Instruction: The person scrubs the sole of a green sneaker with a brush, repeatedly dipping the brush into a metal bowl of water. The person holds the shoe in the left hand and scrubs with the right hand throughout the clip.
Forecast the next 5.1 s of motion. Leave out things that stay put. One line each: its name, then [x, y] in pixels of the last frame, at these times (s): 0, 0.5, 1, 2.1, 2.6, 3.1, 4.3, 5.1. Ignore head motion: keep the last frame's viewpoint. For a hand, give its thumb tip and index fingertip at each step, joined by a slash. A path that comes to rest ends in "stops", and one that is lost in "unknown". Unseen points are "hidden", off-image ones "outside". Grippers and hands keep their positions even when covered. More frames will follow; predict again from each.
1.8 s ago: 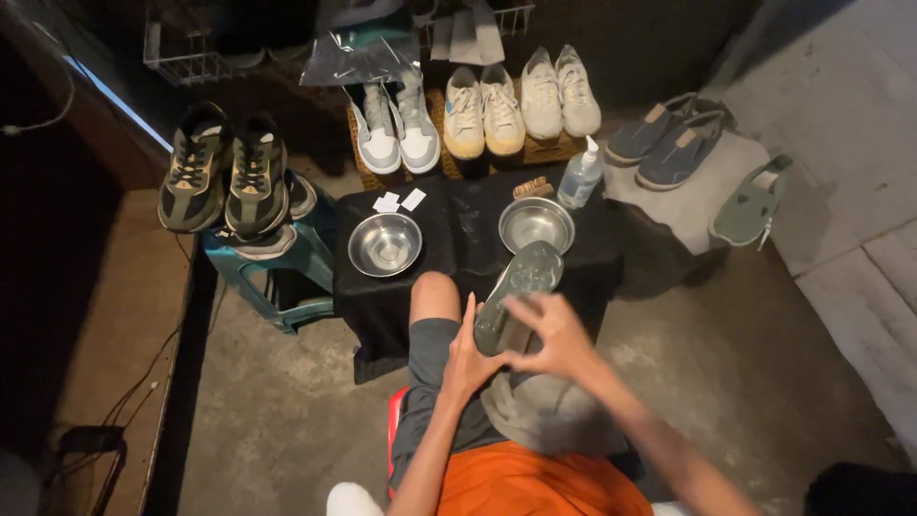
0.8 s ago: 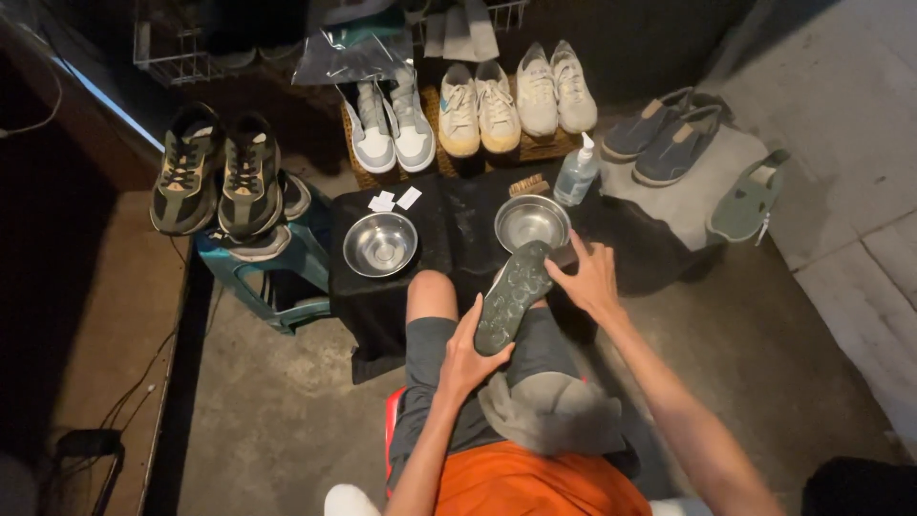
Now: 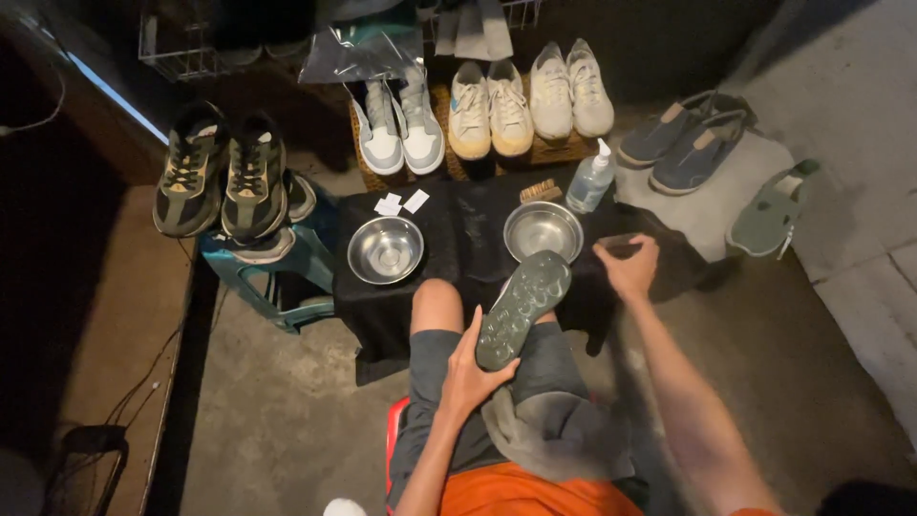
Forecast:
gray cloth: [556, 433] [556, 433] [556, 433] [535, 344] [531, 320] [548, 317] [563, 298] [545, 311]
right hand: [594, 249]/[633, 242] [584, 261]/[629, 256] [585, 292]/[594, 285] [503, 363]/[507, 348] [504, 329]/[501, 298] [538, 306]/[544, 271] [554, 269]/[563, 252] [503, 311]/[511, 295]

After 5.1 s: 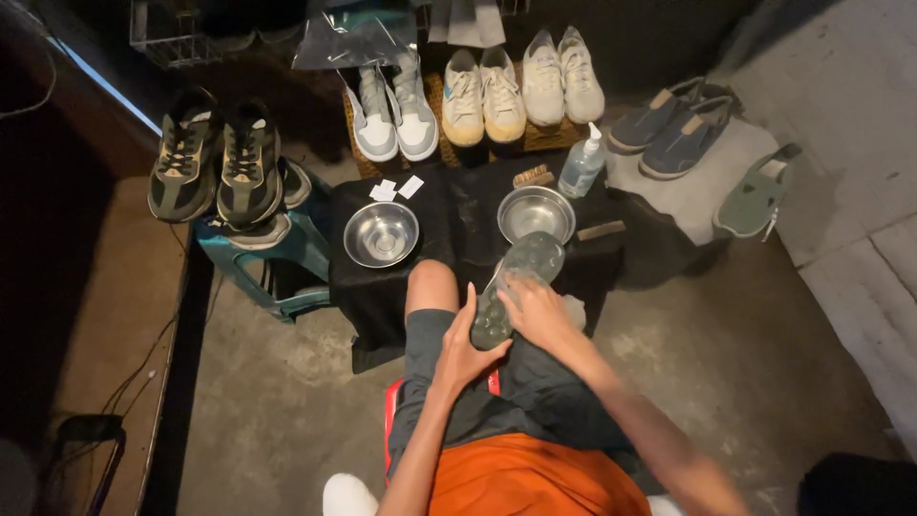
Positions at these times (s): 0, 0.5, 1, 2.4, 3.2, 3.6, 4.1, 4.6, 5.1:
gray cloth: [536, 291] [540, 278] [534, 278] [563, 272] [554, 314] [561, 266] [550, 271] [527, 281] [530, 321]
right hand: [495, 291]/[502, 276] [502, 275]/[513, 267] [496, 278]/[498, 265] [543, 281]/[548, 268] [539, 301]/[537, 297] [546, 266]/[558, 249] [552, 274]/[563, 253] [533, 277]/[533, 260] [513, 346]/[515, 337]

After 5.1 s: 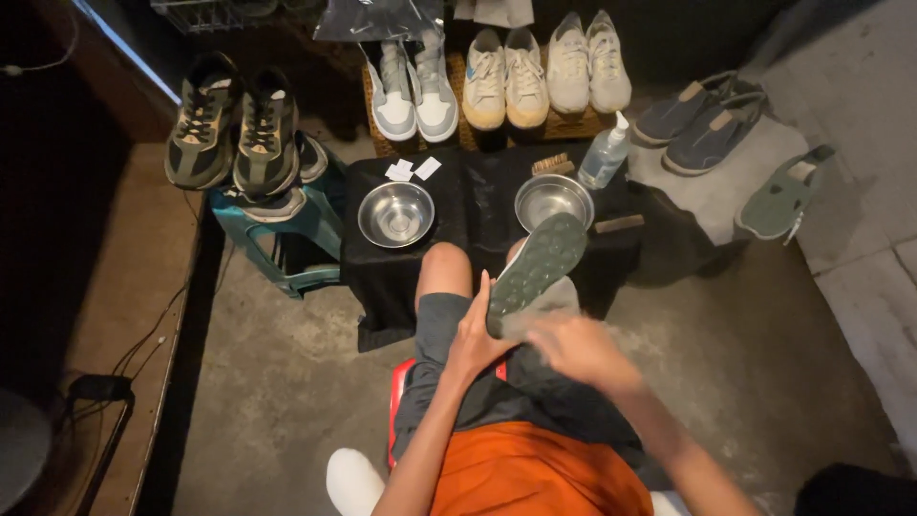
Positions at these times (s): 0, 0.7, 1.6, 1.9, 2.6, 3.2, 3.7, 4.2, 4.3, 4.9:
dark wooden scrub brush: [619, 224] [619, 224] [619, 224] [619, 224] [619, 224] [619, 224] [617, 186] [548, 195] [549, 194] [576, 172]
gray cloth: [545, 311] [561, 302] [558, 303] [571, 304] [553, 347] [549, 385] stops
right hand: [526, 334]/[529, 326] [556, 302]/[551, 293] [527, 331]/[512, 304] [572, 306]/[568, 282] [532, 383]/[519, 361] [592, 242]/[639, 209] [595, 202]/[640, 175] [534, 217]/[564, 177] [536, 219]/[563, 181] [552, 181]/[593, 155]

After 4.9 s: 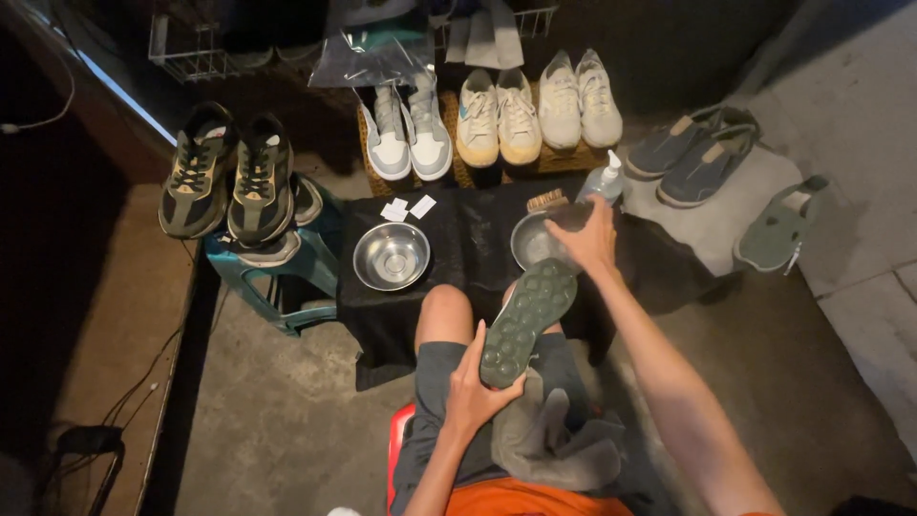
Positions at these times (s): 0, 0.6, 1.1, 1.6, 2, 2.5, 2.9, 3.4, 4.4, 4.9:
dark wooden scrub brush: [570, 216] [565, 234] [567, 231] [580, 231] [590, 231] [556, 350] [556, 314] [533, 362] [532, 356] [550, 331]
left hand: [522, 376]/[482, 325] [523, 373]/[486, 323] [524, 373]/[489, 323] [525, 369]/[492, 321] [529, 366]/[504, 314] stops
right hand: [547, 223]/[587, 196] [543, 242]/[581, 212] [544, 236]/[582, 207] [551, 238]/[591, 210] [557, 243]/[605, 202] [542, 377]/[547, 316] [544, 335]/[551, 281] [527, 393]/[519, 333] [519, 387]/[525, 322] [536, 357]/[548, 297]

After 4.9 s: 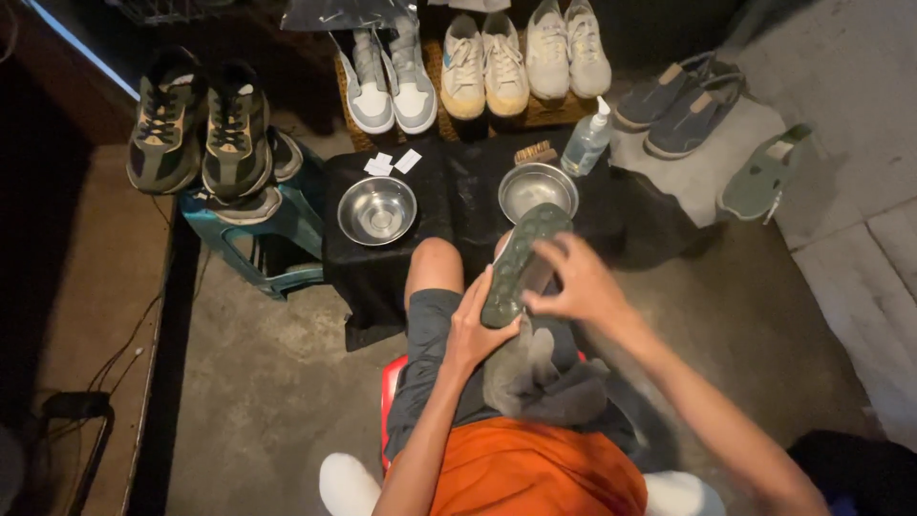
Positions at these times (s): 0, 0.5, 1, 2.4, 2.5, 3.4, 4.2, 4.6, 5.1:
dark wooden scrub brush: [539, 272] [525, 290] [515, 296] [499, 309] [512, 288] [500, 278] [486, 297] [490, 290] [507, 279]
left hand: [523, 317]/[491, 265] [524, 320]/[483, 265] [513, 317]/[483, 268] [516, 322]/[476, 267] [517, 321]/[477, 269] [521, 321]/[472, 265] [509, 326]/[452, 278] [514, 325]/[450, 271] [517, 324]/[462, 268]
right hand: [525, 303]/[536, 243] [511, 316]/[525, 259] [500, 328]/[509, 265] [488, 347]/[483, 283] [499, 318]/[498, 256] [485, 298]/[501, 240] [476, 336]/[471, 273] [487, 318]/[476, 254] [494, 307]/[499, 242]

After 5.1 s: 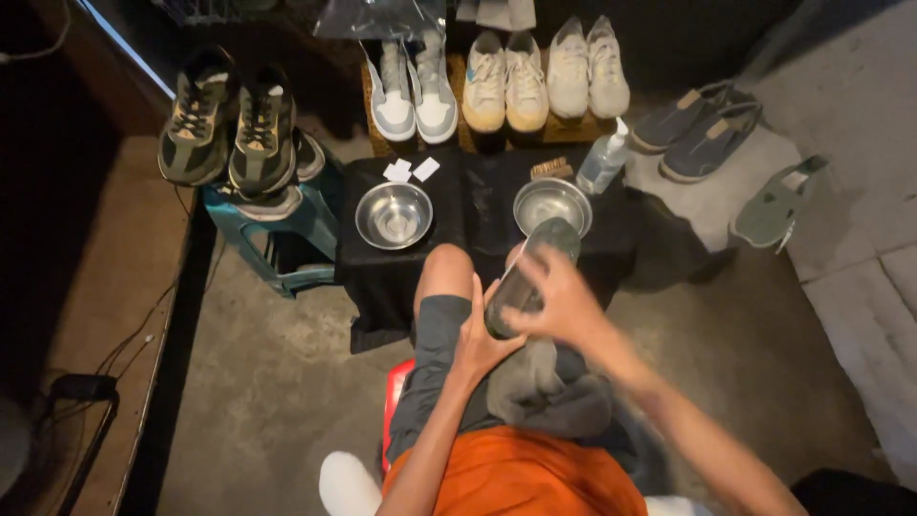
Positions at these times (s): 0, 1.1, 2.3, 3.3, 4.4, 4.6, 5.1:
dark wooden scrub brush: [519, 290] [563, 280] [532, 287] [515, 307] [519, 319] [550, 277] [525, 311]
right hand: [504, 316]/[514, 253] [545, 305]/[564, 256] [520, 311]/[532, 258] [502, 343]/[507, 283] [503, 352]/[509, 289] [534, 301]/[553, 252] [507, 341]/[520, 278]

